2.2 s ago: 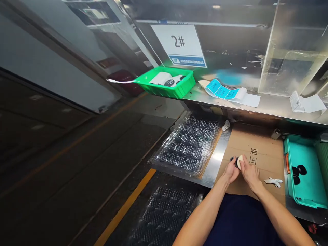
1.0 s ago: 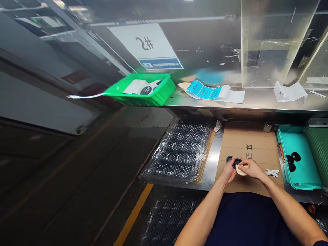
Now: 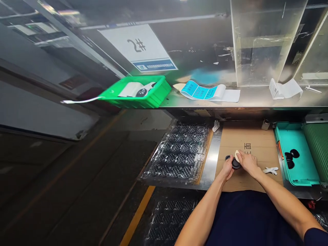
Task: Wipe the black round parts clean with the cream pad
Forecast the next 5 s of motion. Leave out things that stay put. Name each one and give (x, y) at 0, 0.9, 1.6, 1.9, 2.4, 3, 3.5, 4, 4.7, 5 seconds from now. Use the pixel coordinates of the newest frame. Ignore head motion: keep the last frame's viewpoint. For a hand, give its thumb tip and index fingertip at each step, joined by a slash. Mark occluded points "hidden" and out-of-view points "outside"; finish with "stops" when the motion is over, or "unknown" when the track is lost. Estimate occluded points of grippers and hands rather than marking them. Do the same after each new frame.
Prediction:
cream half-round pad: (237, 156) (240, 158) (248, 167) stops
black round part: (236, 163) hidden (231, 160) (228, 160) (232, 166) (242, 185) (238, 183) (236, 178) (240, 188) (240, 188)
small white cloth: (271, 170) (271, 170) (271, 170) (271, 170) (266, 168) (269, 139) (264, 121) (256, 139) (238, 181) (238, 181)
right hand: (237, 158)/(238, 154) (242, 159)/(243, 154) (250, 168)/(250, 164) (260, 170)/(260, 168) (272, 173)/(270, 163) (269, 141)/(269, 140) (268, 121)/(266, 121) unknown

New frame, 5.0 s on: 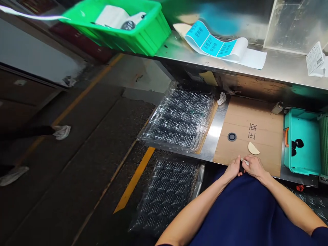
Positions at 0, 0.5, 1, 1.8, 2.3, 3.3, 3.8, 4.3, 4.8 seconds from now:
black round part: (241, 166) (242, 165) (242, 164) (244, 167) (244, 165) (244, 166) (245, 166) (236, 153) (239, 152)
small white cloth: (244, 161) (248, 163) (246, 160) hidden hidden hidden (252, 164) (262, 160) (265, 160)
left hand: (241, 155)/(245, 171) (240, 154)/(246, 168) (242, 154)/(246, 168) (244, 154)/(247, 169) (244, 155)/(248, 169) (245, 155)/(248, 169) (243, 154)/(248, 167) (233, 149)/(241, 151) (236, 146)/(243, 147)
right hand: (245, 162)/(245, 165) (246, 161)/(246, 165) (246, 161)/(246, 164) (247, 161)/(250, 166) (248, 161)/(250, 167) (248, 161)/(251, 166) (249, 161)/(251, 166) (259, 151)/(258, 154) (260, 152)/(261, 144)

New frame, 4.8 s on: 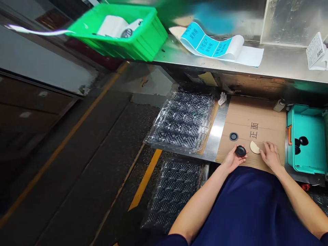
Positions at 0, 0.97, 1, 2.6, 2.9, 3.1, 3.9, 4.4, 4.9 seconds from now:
cream half-round pad: (255, 148) (255, 142) (256, 142) hidden hidden (263, 144) (241, 134) (249, 137) (240, 152)
black round part: (240, 151) (236, 141) (236, 142) (243, 114) stops
black round part: hidden hidden hidden outside (308, 141) (251, 144) (235, 141) stops
left hand: (237, 145)/(244, 146) (242, 146)/(230, 130) (243, 146)/(230, 130) outside (315, 143)/(306, 139) (256, 136)/(256, 139) (235, 135)/(240, 134) stops

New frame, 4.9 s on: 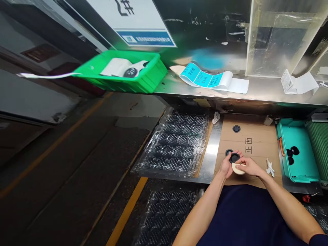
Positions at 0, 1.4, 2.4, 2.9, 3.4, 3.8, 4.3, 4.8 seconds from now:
cream half-round pad: (237, 169) (240, 157) (241, 160) (246, 164) (241, 157) (240, 157) (251, 152) (242, 162)
right hand: (236, 163)/(236, 162) (238, 158)/(237, 154) (239, 158)/(242, 160) (241, 160)/(244, 161) (241, 156)/(243, 155) (241, 155)/(243, 153) (248, 150)/(249, 151) (242, 158)/(244, 157)

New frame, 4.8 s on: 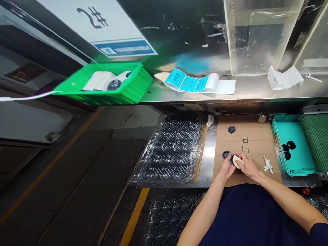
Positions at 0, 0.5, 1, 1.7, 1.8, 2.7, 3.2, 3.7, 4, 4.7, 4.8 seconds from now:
cream half-round pad: (237, 161) (250, 160) (252, 162) stops
black round part: (233, 160) (234, 159) (235, 160) (237, 159) (238, 159) (237, 161) (240, 162) (240, 158) (241, 161) stops
small white cloth: (268, 165) (268, 165) (267, 159) (244, 156) (244, 156) (244, 165) (243, 156) (251, 154) (248, 157) stops
left hand: (231, 152)/(237, 152) (230, 155)/(234, 151) (231, 154)/(239, 155) (233, 151)/(241, 156) (234, 152)/(241, 156) (232, 152)/(239, 157) (237, 152)/(241, 159) (236, 148)/(242, 154) (239, 150)/(242, 158) (241, 154)/(245, 161) (241, 154)/(246, 159)
right hand: (239, 157)/(241, 156) (252, 159)/(252, 159) (265, 159)/(264, 158) (241, 156)/(240, 157) (242, 155)/(241, 157) (242, 163)/(242, 165) (240, 156)/(239, 157) (248, 154)/(245, 154) (245, 156)/(244, 158) (246, 158)/(245, 162) (246, 158)/(246, 162)

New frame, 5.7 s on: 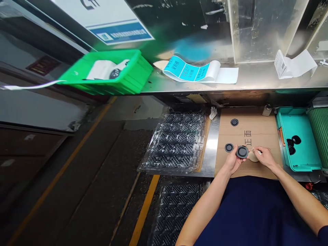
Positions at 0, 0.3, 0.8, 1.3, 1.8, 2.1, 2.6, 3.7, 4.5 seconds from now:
cream half-round pad: (253, 156) (253, 156) (253, 156) (250, 153) (245, 144) (253, 146) stops
black round part: (242, 152) (241, 150) (242, 149) (235, 147) (235, 150) (234, 151) (228, 153) (233, 151) (235, 153)
small white cloth: (257, 150) (266, 153) (269, 153) (273, 155) stops
left hand: (239, 143)/(247, 146) (248, 158)/(237, 139) (248, 154)/(232, 136) (232, 145)/(232, 139) (231, 147)/(237, 146) (231, 148)/(236, 148) (230, 152)/(227, 149) (231, 153)/(233, 144) (229, 149)/(232, 149)
right hand: (254, 150)/(252, 151) (264, 151)/(263, 152) (266, 152)/(265, 150) (251, 159)/(249, 153) (247, 153)/(244, 148) (256, 152)/(254, 148) stops

